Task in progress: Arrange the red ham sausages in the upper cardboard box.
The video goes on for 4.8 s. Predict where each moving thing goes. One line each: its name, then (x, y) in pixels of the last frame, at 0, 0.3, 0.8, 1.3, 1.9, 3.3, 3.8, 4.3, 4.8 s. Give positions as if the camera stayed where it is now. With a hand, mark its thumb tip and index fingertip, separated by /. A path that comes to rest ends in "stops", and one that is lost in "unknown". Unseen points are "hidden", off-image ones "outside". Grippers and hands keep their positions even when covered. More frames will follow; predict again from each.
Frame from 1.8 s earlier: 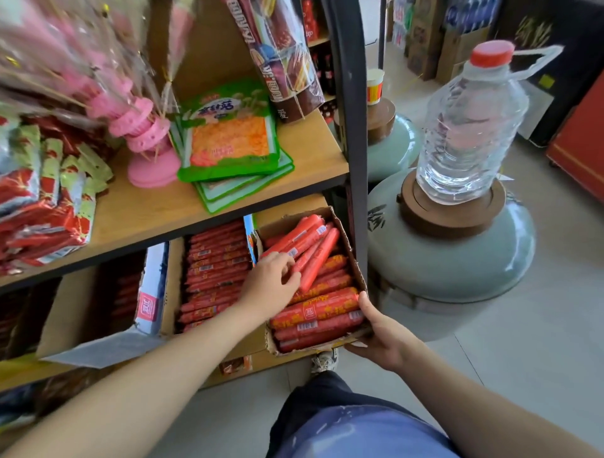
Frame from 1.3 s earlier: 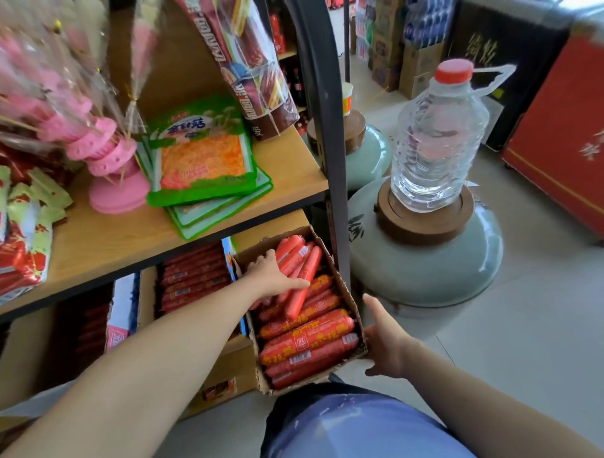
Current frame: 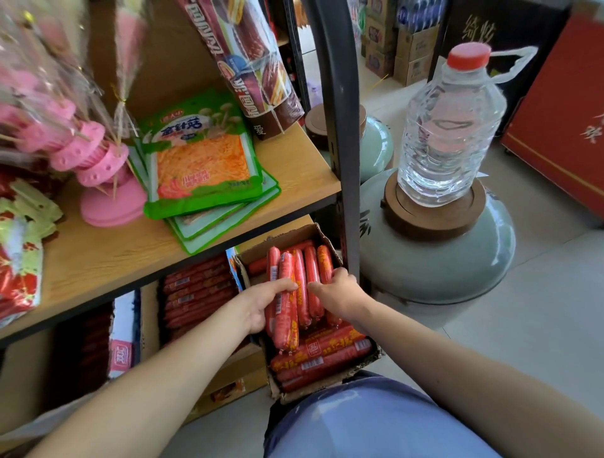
bunch of red ham sausages: (282, 300) (285, 303) (272, 306) (269, 258) (293, 264) (288, 262) hidden hidden hidden
bunch of red ham sausages: (314, 283) (313, 285) (305, 286) (316, 297) (319, 307) (337, 302) hidden hidden hidden
single red ham sausage: hidden hidden hidden hidden hidden (290, 268) (307, 264) (300, 266) (298, 270)
left hand: (300, 288)/(299, 294) (296, 289)/(299, 298) (288, 293)/(286, 296) (284, 253)/(282, 241) (285, 265)/(278, 253) (319, 331)/(330, 293) (299, 290)/(295, 273) (302, 294)/(290, 260) (325, 296)/(319, 283)
right hand: (307, 281)/(333, 275) (313, 282)/(309, 292) (298, 314)/(307, 303) (346, 338)/(332, 289) (336, 331)/(317, 292) (341, 316)/(352, 287) (353, 273)/(355, 277) (348, 274)/(352, 279) (348, 305)/(346, 291)

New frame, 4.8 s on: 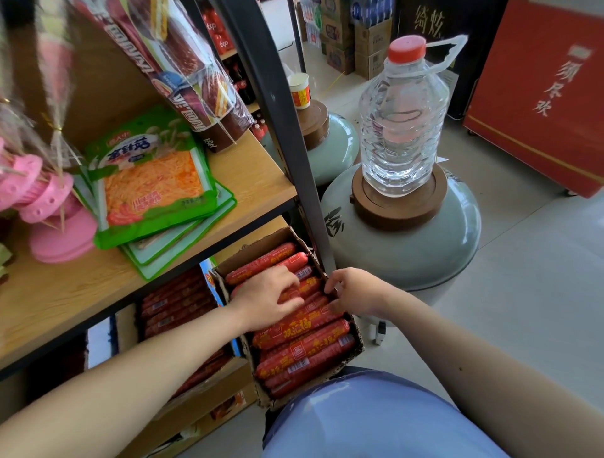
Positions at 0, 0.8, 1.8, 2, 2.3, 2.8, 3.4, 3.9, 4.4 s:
single red ham sausage: (278, 270) (278, 270) (278, 270) (278, 270) (278, 270) (278, 270) (279, 279) (271, 262) (291, 286)
left hand: (305, 299)/(298, 287) (292, 314)/(289, 302) (287, 339)/(276, 337) (310, 357)/(300, 349) (321, 364)/(309, 347) (310, 335)/(291, 341) (270, 306)/(263, 288) (241, 276)/(246, 265) (271, 306)/(269, 287)
right hand: (328, 304)/(325, 291) (334, 319)/(334, 315) (330, 309)/(354, 313) (323, 298)/(334, 316) (325, 304)/(327, 328) (336, 295)/(328, 327) (344, 294)/(337, 326) (342, 293)/(336, 329) (350, 292)/(340, 325)

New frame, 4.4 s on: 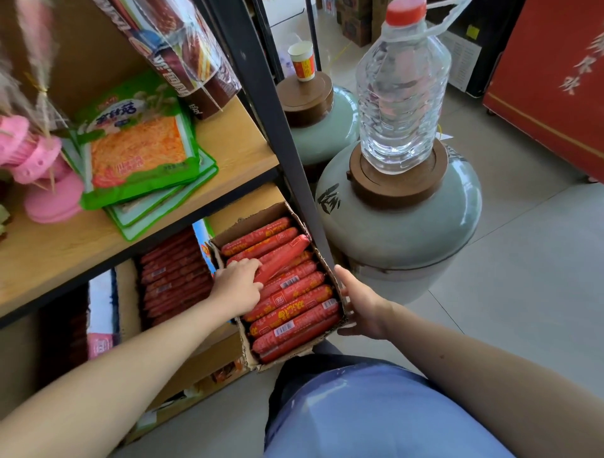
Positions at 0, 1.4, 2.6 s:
brown cardboard box of red sausages: (280, 286) (271, 285) (236, 251)
single red ham sausage: (280, 260) (261, 262) (231, 246)
left hand: (262, 279)/(261, 261) (241, 272)/(229, 259) (209, 341)/(210, 300)
right hand: (337, 268)/(326, 299) (316, 303)/(302, 310) (243, 266)/(244, 272)

